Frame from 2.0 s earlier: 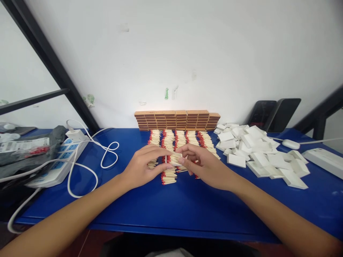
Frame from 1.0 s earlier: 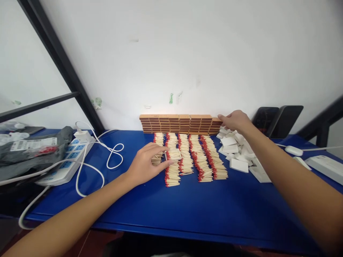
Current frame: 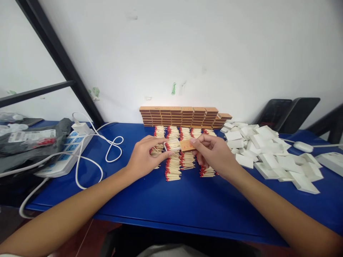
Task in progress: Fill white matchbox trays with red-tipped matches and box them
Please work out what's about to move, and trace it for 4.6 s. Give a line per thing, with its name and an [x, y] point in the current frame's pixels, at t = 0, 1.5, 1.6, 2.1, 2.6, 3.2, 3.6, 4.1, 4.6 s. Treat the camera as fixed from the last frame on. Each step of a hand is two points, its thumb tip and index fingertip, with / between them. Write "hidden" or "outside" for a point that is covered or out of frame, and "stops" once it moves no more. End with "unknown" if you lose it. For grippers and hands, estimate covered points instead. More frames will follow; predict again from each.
white matchbox tray filled with matches: [173, 145] [173, 148] [174, 148] [174, 152] [176, 152] [176, 153] [175, 154] [175, 155] [175, 147]
orange matchbox sleeve: [188, 145] [187, 145] [187, 145] [182, 150] [187, 149] [185, 151] [183, 153] [182, 154] [193, 144]
left hand: [173, 154]/[169, 141] [175, 155]/[171, 143] [175, 156]/[172, 144] [177, 161]/[174, 148] [177, 160]/[175, 147] [178, 163]/[176, 149] [178, 163]/[176, 149] [178, 164]/[176, 150] [175, 154]/[170, 143]
right hand: [187, 141]/[196, 149] [190, 140]/[199, 152] [190, 141]/[199, 153] [186, 149]/[195, 157] [187, 146]/[200, 155] [186, 147]/[198, 156] [186, 149]/[199, 158] [183, 151]/[196, 159] [194, 137]/[204, 151]

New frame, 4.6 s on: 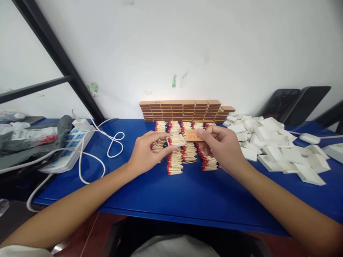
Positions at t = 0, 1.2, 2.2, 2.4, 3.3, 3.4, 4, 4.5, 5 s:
orange matchbox sleeve: [195, 136] [185, 140] [177, 157] [178, 143] [136, 120] [138, 120] [138, 117] stops
left hand: [176, 147]/[171, 136] [177, 151]/[173, 139] [186, 175]/[181, 142] [179, 154]/[174, 140] [136, 122]/[132, 123] [138, 122]/[134, 121] [141, 119]/[137, 117] [141, 107]/[135, 102] [148, 109]/[144, 101]
right hand: [196, 129]/[206, 144] [187, 135]/[188, 134] [178, 153]/[170, 157] [187, 144]/[176, 137] [191, 138]/[186, 144] [191, 138]/[186, 144] [190, 138]/[189, 147] [197, 130]/[197, 140] [245, 120]/[247, 117]

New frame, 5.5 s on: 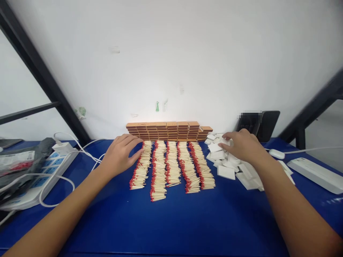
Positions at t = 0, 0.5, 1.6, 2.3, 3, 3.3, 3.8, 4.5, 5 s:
white matchbox tray: hidden hidden [159, 162] [160, 167] [167, 180] [168, 179] [167, 178] [162, 164] [162, 167]
left hand: [143, 148]/[143, 142] [151, 162]/[151, 158] [157, 169]/[155, 158] [158, 175]/[157, 162] [167, 188]/[164, 177] [168, 189]/[164, 177] [167, 188]/[164, 175] [162, 176]/[158, 161] [162, 177]/[159, 163]
right hand: [220, 143]/[223, 139] [219, 136]/[221, 129] [177, 176]/[179, 176] [184, 185]/[185, 187] [175, 180]/[178, 182] [174, 181]/[177, 183] [173, 180]/[176, 184] [176, 174]/[179, 178] [183, 190]/[182, 193]

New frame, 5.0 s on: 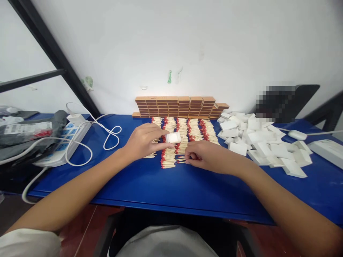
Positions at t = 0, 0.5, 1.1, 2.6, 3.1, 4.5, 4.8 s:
white matchbox tray: [173, 138] [174, 140] [177, 143] [175, 141] [175, 141] [179, 149] [179, 149]
red-tipped match: [182, 161] [182, 162] [179, 146] hidden hidden hidden hidden
red-tipped match: hidden hidden [183, 159] [182, 160] [181, 159] [180, 149] [179, 150]
left hand: [173, 147]/[170, 134] [173, 150]/[171, 136] [177, 157]/[173, 140] [175, 152]/[172, 137] [175, 153]/[171, 137] [179, 161]/[178, 146] [180, 161]/[178, 146]
right hand: [191, 160]/[190, 162] [190, 160]/[192, 162] [184, 145]/[185, 147] [188, 159]/[190, 161] [186, 158]/[188, 160] [184, 149]/[187, 152] [183, 148]/[184, 151]

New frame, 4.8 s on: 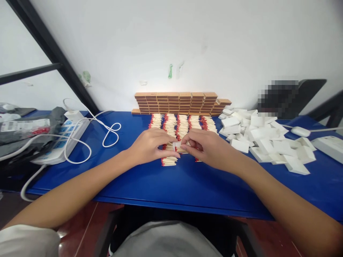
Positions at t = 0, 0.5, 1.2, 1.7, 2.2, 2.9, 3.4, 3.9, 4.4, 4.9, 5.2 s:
white matchbox tray: [180, 146] [179, 142] [176, 137] [175, 135] [175, 136] [175, 137] stops
red-tipped match: hidden hidden hidden hidden hidden [182, 154] [183, 156] [183, 154] [181, 154] [182, 155] [183, 146]
left hand: [180, 159]/[178, 144] [179, 153]/[175, 139] [177, 147]/[171, 134] [175, 144]/[169, 132] [175, 146]/[169, 133] [175, 146]/[170, 134] [176, 146]/[170, 134] stops
right hand: [184, 146]/[185, 148] [187, 147]/[192, 151] [189, 146]/[192, 149] [188, 153]/[186, 155] [187, 152]/[184, 158] [189, 154]/[191, 158] [191, 156]/[192, 159] [191, 157]/[195, 160] [186, 154]/[189, 158] [187, 154]/[190, 158] [188, 147]/[191, 150]

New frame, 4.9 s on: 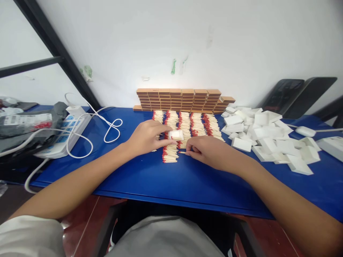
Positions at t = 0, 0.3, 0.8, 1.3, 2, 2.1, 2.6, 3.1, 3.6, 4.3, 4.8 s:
white matchbox tray: [176, 135] [176, 136] [179, 142] [175, 133] [176, 136] [176, 136] [176, 136] [180, 141] [178, 135] [177, 135] [179, 138]
red-tipped match: [183, 152] [184, 143] [179, 142] hidden hidden hidden hidden hidden hidden hidden hidden
red-tipped match: hidden hidden hidden hidden [183, 151] [184, 151] [184, 154] [181, 140] hidden hidden hidden
left hand: [176, 144]/[172, 132] [176, 145]/[173, 133] [180, 152]/[178, 139] [177, 143]/[171, 130] [176, 144]/[172, 132] [176, 144]/[171, 132] [176, 144]/[172, 132] [180, 151]/[177, 137] [178, 145]/[173, 132] [177, 144]/[173, 131] [178, 148]/[175, 135]
right hand: [188, 151]/[191, 155] [189, 144]/[192, 147] [185, 142]/[186, 144] [190, 146]/[192, 150] [190, 152]/[193, 155] [191, 151]/[193, 154] [190, 153]/[193, 157] [188, 140]/[191, 142] [190, 144]/[192, 147] [189, 149]/[191, 153] [192, 139]/[193, 141]

